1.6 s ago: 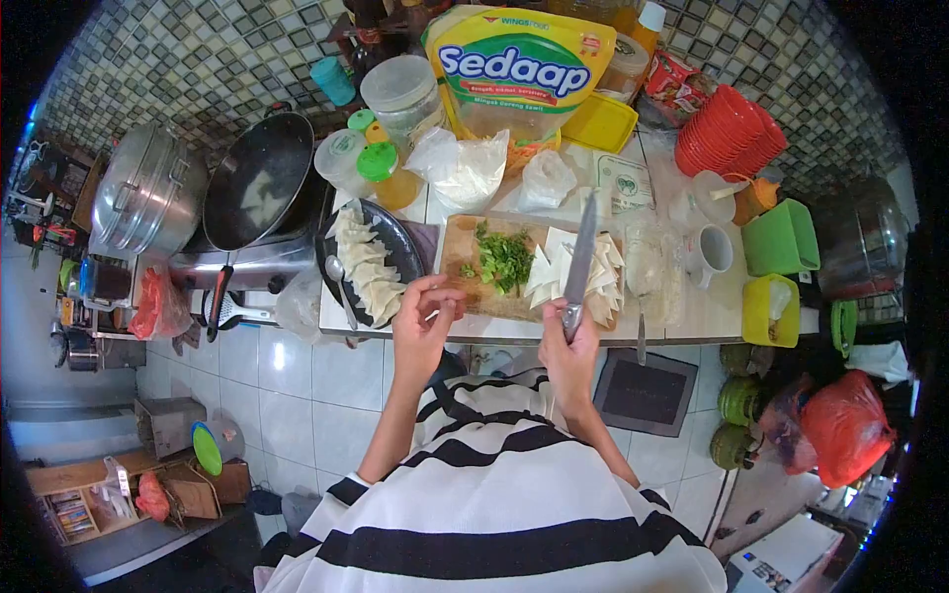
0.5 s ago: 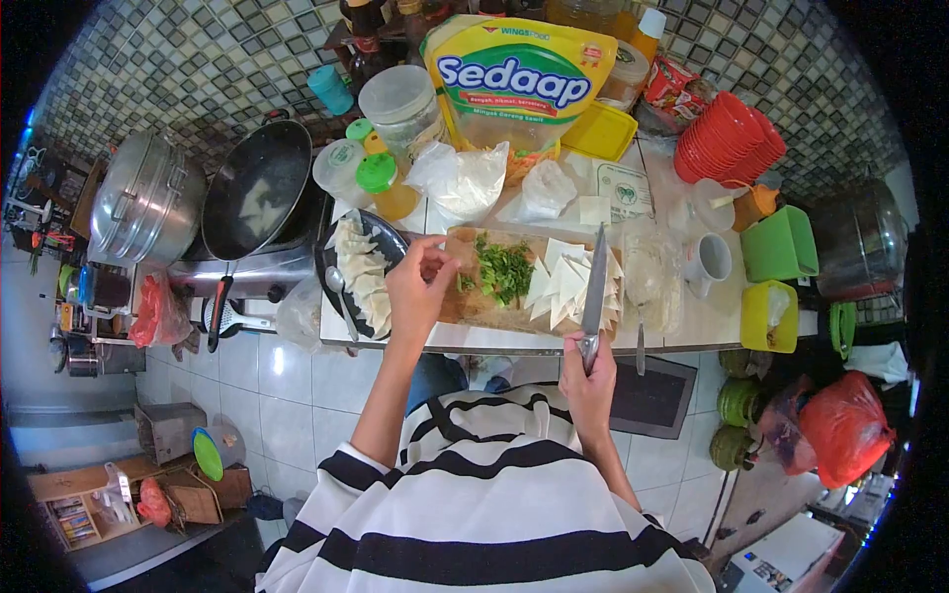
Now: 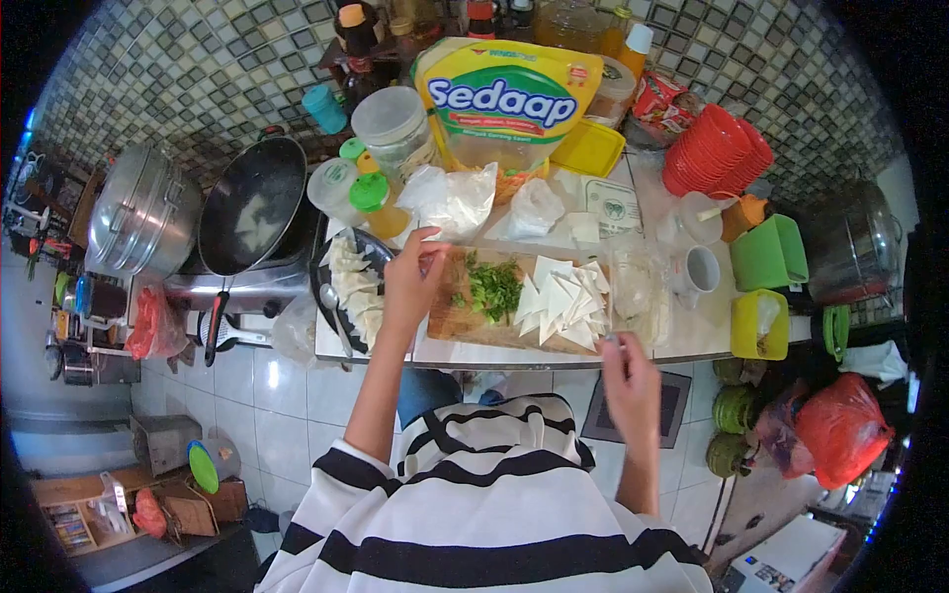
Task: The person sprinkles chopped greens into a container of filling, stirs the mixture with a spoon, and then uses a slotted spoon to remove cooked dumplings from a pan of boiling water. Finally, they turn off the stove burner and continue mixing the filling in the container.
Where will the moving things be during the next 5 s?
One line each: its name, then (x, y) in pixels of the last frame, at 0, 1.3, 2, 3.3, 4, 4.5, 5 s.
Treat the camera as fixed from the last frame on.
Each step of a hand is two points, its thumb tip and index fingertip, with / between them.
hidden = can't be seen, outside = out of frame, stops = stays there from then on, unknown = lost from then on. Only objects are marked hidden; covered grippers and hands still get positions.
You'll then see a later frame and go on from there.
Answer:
kitchen knife: (611, 314) (604, 196) stops
chopped greens: (492, 288) (492, 288) (492, 288) (489, 286) (469, 286) (471, 272) (470, 267)
left hand: (444, 254)/(438, 234) (441, 267)/(445, 252) (468, 252)/(468, 241) (456, 312)/(453, 285) (439, 306)/(448, 288) (412, 305)/(421, 293) unknown
right hand: (607, 345)/(612, 342) (594, 227)/(596, 215) (608, 216)/(610, 205) (501, 321)/(515, 273) (475, 305)/(470, 265) (465, 299)/(465, 275) (466, 299)/(460, 287)

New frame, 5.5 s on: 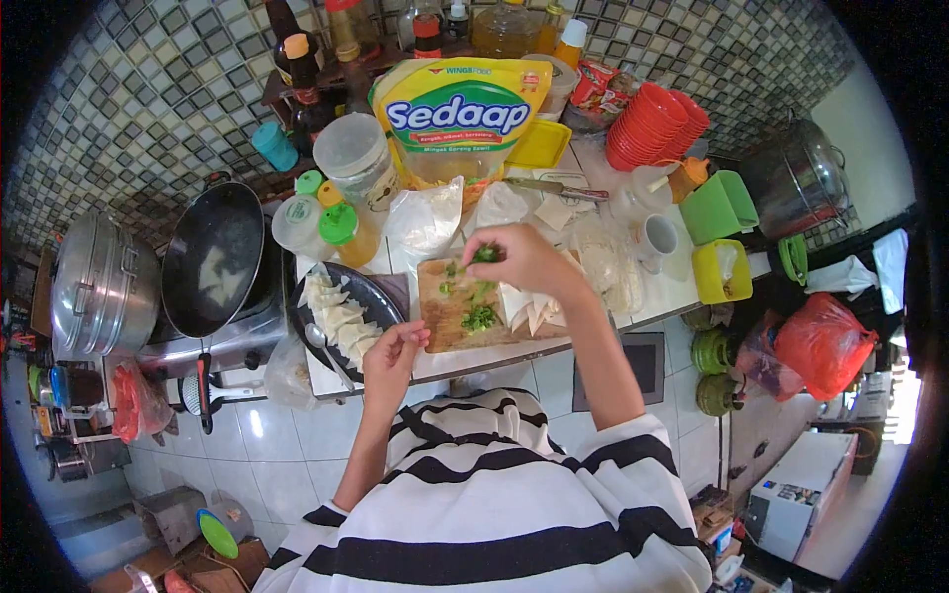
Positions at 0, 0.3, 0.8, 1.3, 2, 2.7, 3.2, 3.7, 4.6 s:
chopped greens: (486, 255) (609, 216) (601, 264) stops
right hand: (473, 272)/(471, 262) (597, 226)/(596, 219) (618, 253)/(610, 242) (618, 244)/(618, 235) (462, 293)/(448, 286) (474, 325)/(469, 294) (468, 319)/(458, 293) (455, 313)/(449, 305) (604, 257)/(606, 246)

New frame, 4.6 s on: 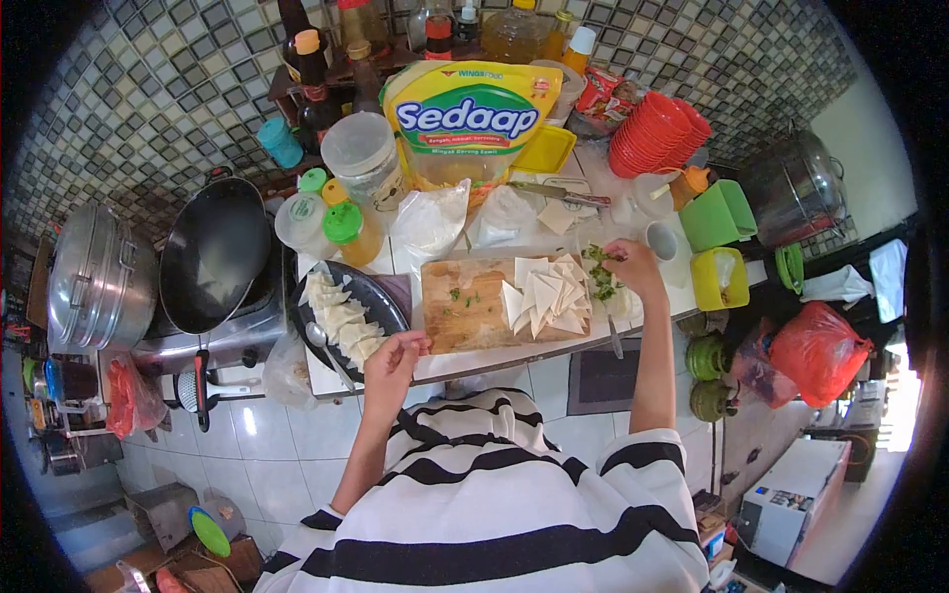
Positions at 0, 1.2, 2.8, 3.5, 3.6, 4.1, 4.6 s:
right hand: (605, 262)/(608, 252) (449, 317)/(446, 307) (489, 326)/(484, 319) (628, 267)/(624, 258) (632, 268)/(630, 261) (648, 288)/(649, 283) (652, 274)/(647, 277)

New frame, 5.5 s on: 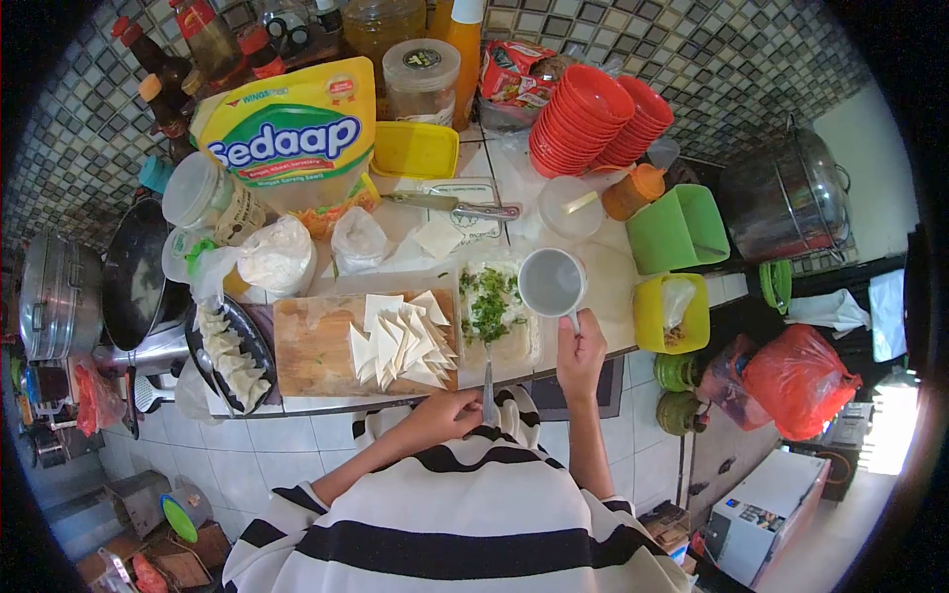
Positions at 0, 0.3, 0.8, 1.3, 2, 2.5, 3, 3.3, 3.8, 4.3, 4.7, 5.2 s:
white mug with orange print: (552, 283) (543, 284) (537, 289) (539, 288) (580, 273) (578, 277) stops
metal spoon: (488, 372) (488, 372) (488, 372) (488, 372) (488, 372) (488, 372) (490, 369) (529, 345) (523, 338) (518, 339) (499, 323) (494, 325)
left hand: (481, 418)/(480, 408) (482, 418)/(481, 408) (481, 419)/(483, 406) (481, 422)/(483, 407) (479, 418)/(481, 405) (475, 423)/(476, 382) stops
right hand: (564, 318)/(568, 324) (554, 322)/(561, 327) (547, 326)/(556, 331) (547, 327)/(557, 334) (592, 309)/(584, 330) (589, 310)/(581, 321) (483, 391)/(497, 397) (532, 365)/(537, 364) (543, 367)/(541, 349) (539, 365)/(538, 354) (519, 348)/(519, 324) (515, 343)/(510, 318)

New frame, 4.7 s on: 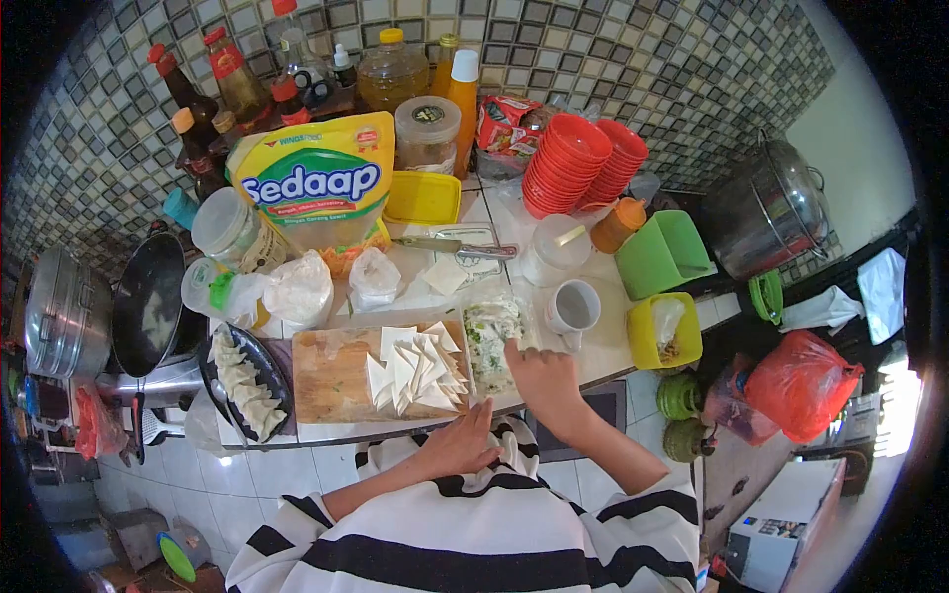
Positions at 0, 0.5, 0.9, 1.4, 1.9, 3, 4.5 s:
white mug with orange print: (572, 307) (572, 307) (572, 307) (572, 307) (572, 307) (548, 331) (538, 326)
metal spoon: (506, 341) (502, 342) (529, 375) (537, 345) (548, 388) stops
right hand: (524, 367)/(523, 346) (521, 363)/(515, 340) (554, 404)/(547, 382) (549, 365)/(549, 352) (557, 386)/(582, 363) (563, 363)/(568, 364) (554, 360)/(564, 357)

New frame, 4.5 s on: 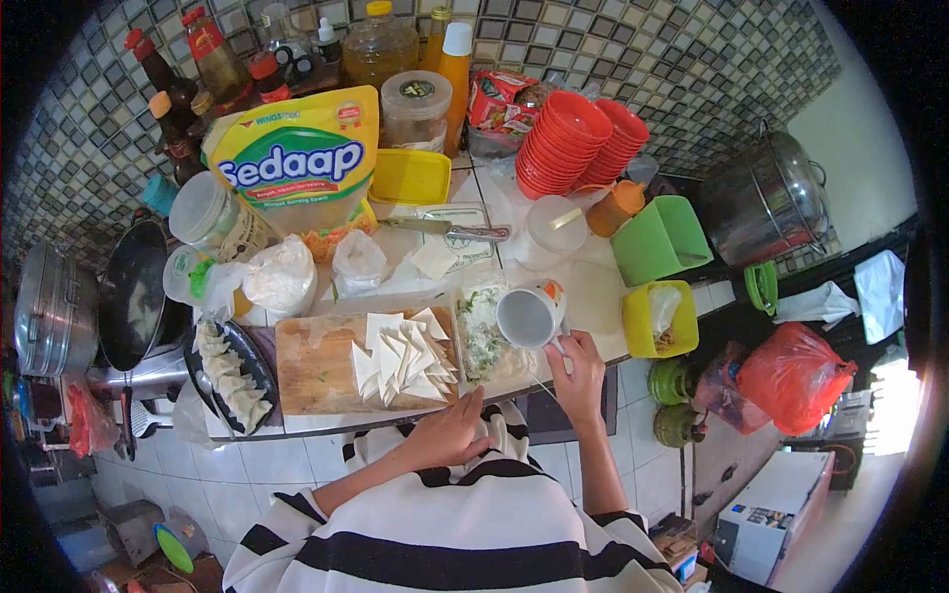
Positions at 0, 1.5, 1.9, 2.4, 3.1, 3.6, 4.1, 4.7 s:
white mug with orange print: (531, 314) (531, 303) (547, 293) (561, 287) stops
metal spoon: (541, 384) (541, 384) (541, 384) (541, 384) (543, 384) (533, 367) (519, 338) (510, 351)
right hand: (548, 350)/(558, 346) (546, 339)/(557, 336) (563, 327)/(567, 337) (571, 317)/(556, 331) (536, 392)/(551, 377) (545, 392)/(541, 379) (532, 358)/(529, 340) (523, 378)/(519, 361)

